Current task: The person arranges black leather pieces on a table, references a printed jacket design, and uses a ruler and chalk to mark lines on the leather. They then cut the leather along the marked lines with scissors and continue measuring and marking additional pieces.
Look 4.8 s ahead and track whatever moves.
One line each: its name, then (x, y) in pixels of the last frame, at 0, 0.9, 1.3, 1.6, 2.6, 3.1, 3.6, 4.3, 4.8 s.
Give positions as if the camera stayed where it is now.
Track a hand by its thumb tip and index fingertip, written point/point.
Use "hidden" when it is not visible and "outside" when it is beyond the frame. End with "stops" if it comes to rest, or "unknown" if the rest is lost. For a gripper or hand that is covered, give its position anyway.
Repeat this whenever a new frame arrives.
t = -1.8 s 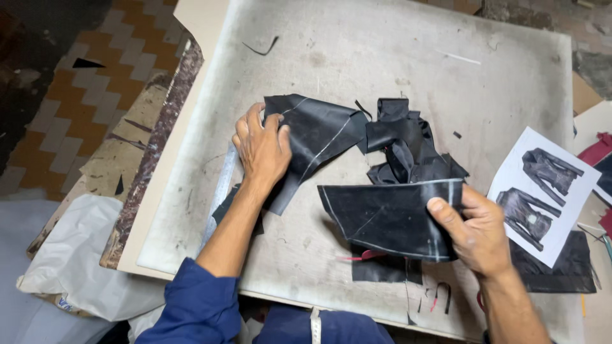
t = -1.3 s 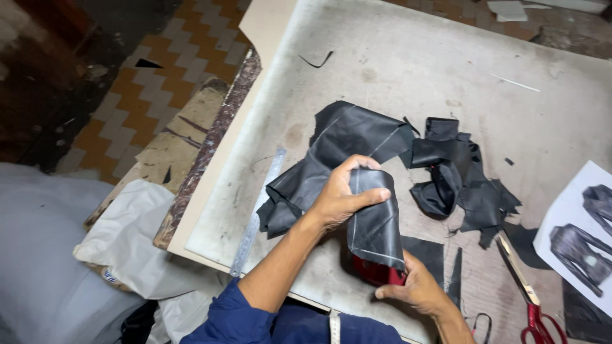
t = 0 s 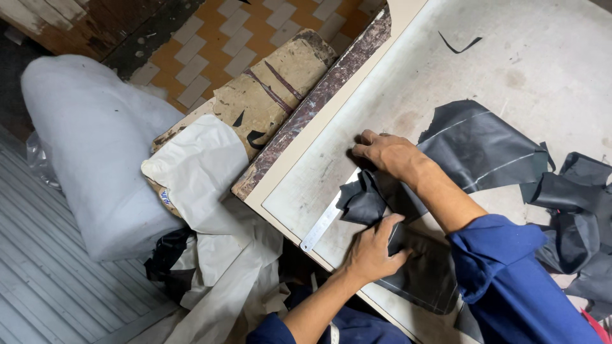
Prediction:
chalk-outlined rectangular black leather piece: (421, 269) (408, 268) (382, 245) (386, 240) (414, 267) stops
steel ruler: (335, 207) (463, 216) outside outside (448, 269) (434, 242) (445, 249) (432, 244) (445, 249)
small white chalk: outside outside outside outside outside outside outside outside (552, 322)
left hand: (408, 251)/(400, 214) (392, 247)/(385, 219) (362, 222)/(350, 192) (375, 220)/(363, 181) (393, 216)/(393, 200) (382, 228)/(387, 215) (385, 223)/(404, 221) (383, 217)/(411, 232) (412, 238)/(401, 224)
right hand: (373, 154)/(347, 148) (489, 283)/(500, 281) outside outside (461, 288)/(462, 267) (454, 262)/(459, 248) (453, 265)/(455, 252) outside (554, 325)/(555, 317)

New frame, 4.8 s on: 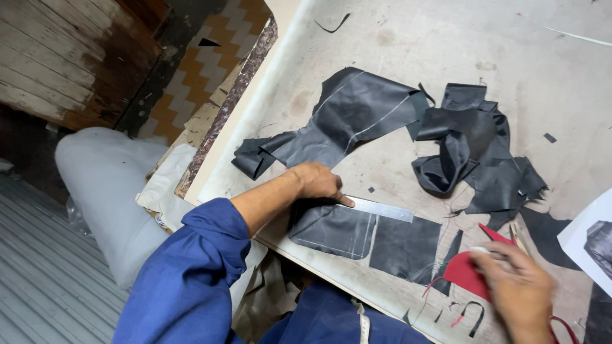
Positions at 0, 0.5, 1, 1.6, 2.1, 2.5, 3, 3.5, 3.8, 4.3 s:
steel ruler: (365, 205) (377, 211) (381, 211) (373, 211) (368, 206) (332, 196) (345, 233) (354, 249) (358, 265) (332, 216)
small white chalk: (478, 250) (343, 212) (334, 210) (387, 222) (405, 269) hidden hidden hidden hidden hidden
left hand: (344, 205)/(339, 196) (362, 210)/(370, 210) (373, 213)/(378, 207) (366, 212)/(374, 203) (329, 202)/(339, 189) (330, 229)/(332, 219) (335, 224)/(339, 205) (346, 251)/(342, 256) (337, 268)/(339, 267) (338, 229)/(335, 222)
right hand: (481, 253)/(485, 246) (349, 216)/(348, 208) (341, 215)/(338, 210) (398, 235)/(394, 222) (410, 277)/(417, 266) (374, 280)/(368, 277) (336, 299)/(336, 303) (439, 273)/(456, 257) (420, 263)/(414, 268) (367, 267)/(368, 255)

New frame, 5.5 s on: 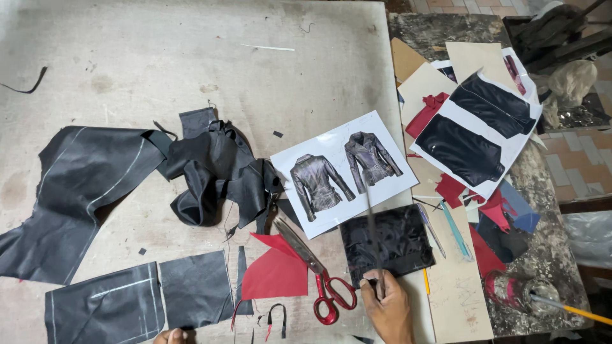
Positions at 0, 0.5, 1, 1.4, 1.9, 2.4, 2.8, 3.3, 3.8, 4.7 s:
steel ruler: (373, 234) (327, 286) (346, 262) (252, 272) (194, 271) (196, 269) stops
left hand: (180, 315)/(182, 305) (200, 300)/(201, 301) (203, 331)/(206, 338) (182, 338)/outside (134, 318)/(129, 297) (144, 313)/(137, 290) (144, 314)/(136, 292) (144, 314)/(137, 291) (146, 314)/(138, 290) (144, 308)/(137, 286)
right hand: (365, 284)/(369, 281) (360, 294)/(376, 292) (356, 289)/(372, 272) (282, 278)/(301, 265) (230, 271)/(255, 256) (242, 266)/(237, 245) (245, 270)/(237, 250) (252, 268)/(242, 251) (252, 266)/(241, 250) (252, 259)/(244, 245)

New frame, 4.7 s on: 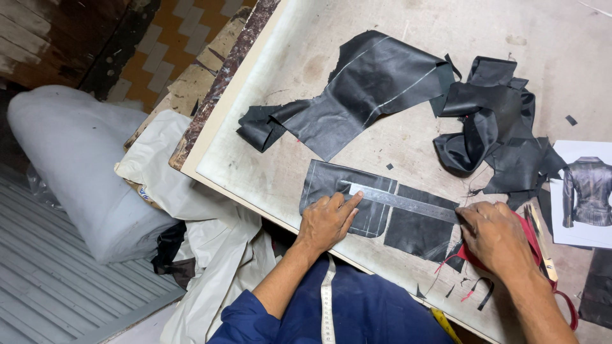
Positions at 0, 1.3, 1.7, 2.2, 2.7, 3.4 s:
chalk-outlined rectangular black leather piece: (348, 198) (348, 198) (348, 198) (348, 198) (348, 198) (380, 124)
steel ruler: (411, 205) (385, 257) (346, 259) (341, 258) (342, 259) (450, 298)
left hand: (356, 213)/(361, 193) (333, 187)/(341, 179) (351, 197)/(357, 192) (354, 202)/(356, 189) (351, 205)/(357, 183) (365, 134)/(368, 103)
right hand: (462, 227)/(459, 211) (401, 303)/(402, 300) (344, 307)/(346, 305) (334, 300)/(332, 300) (337, 302)/(335, 302) (434, 329)/(433, 321)

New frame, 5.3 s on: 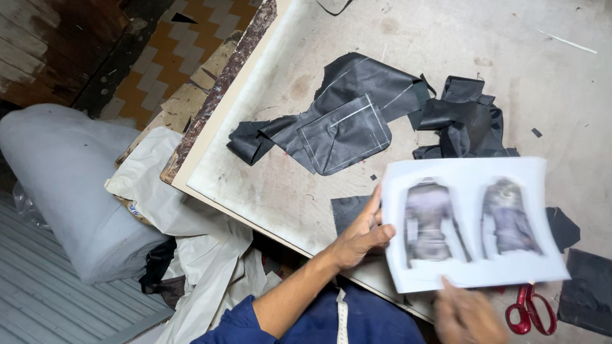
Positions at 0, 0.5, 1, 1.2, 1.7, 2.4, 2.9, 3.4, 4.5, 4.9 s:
printed sheet with two jacket views: (469, 224) (477, 300) (328, 264) (330, 260) (327, 259) (322, 256) (324, 256) (324, 258) (459, 202) (459, 202)
small square black leather piece: (349, 212) (349, 212) (349, 212) (349, 212) (349, 212) (349, 212) (349, 212) (349, 212) (369, 233) (368, 229)
left hand: (393, 232)/(395, 192) (394, 284)/(413, 268) (288, 270)/(250, 245) (332, 263)/(330, 241) (367, 266)/(368, 233) (366, 263)/(366, 229) (367, 264)/(366, 230) (365, 267)/(366, 232) (358, 240)/(358, 208) (356, 194)/(360, 171)
right hand: (456, 273)/(458, 262) (543, 278)/(544, 267) (381, 252)/(396, 236) (378, 243)/(391, 230) (384, 278)/(394, 265) (383, 273)/(390, 257) (383, 275)/(391, 259) (385, 286)/(392, 275) (581, 339)/outside (552, 333)/outside

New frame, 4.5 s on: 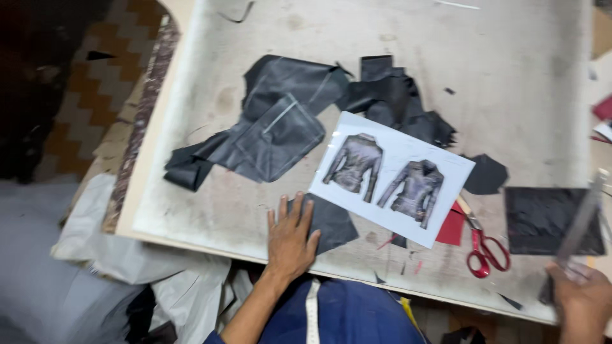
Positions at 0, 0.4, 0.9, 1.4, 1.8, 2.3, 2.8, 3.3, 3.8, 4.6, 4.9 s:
steel ruler: (580, 222) (553, 291) (384, 249) (396, 246) (401, 254) (398, 241) (384, 253) (385, 252) (351, 266) (331, 261) (331, 260)
small square black leather piece: (327, 225) (327, 221) (327, 221) (331, 221) (327, 229) (324, 223) (319, 224) (310, 214) (313, 218) stops
left hand: (320, 234)/(312, 203) (305, 190)/(302, 167) (285, 212)/(282, 198) (318, 213)/(307, 192) (316, 221)/(315, 212) (329, 205)/(343, 183) (303, 210)/(320, 195) (337, 272)/(338, 226) (278, 233)/(286, 220) stops
right hand: (532, 261)/(569, 273) (510, 263)/(526, 272) (408, 287)/(404, 286) (405, 287)/(402, 289) (408, 293)/(408, 293) (405, 280)/(401, 280) (399, 289)/(397, 287) (399, 294)/(398, 292) (379, 302)/(379, 305) (357, 296)/(358, 305) (357, 295)/(360, 303)

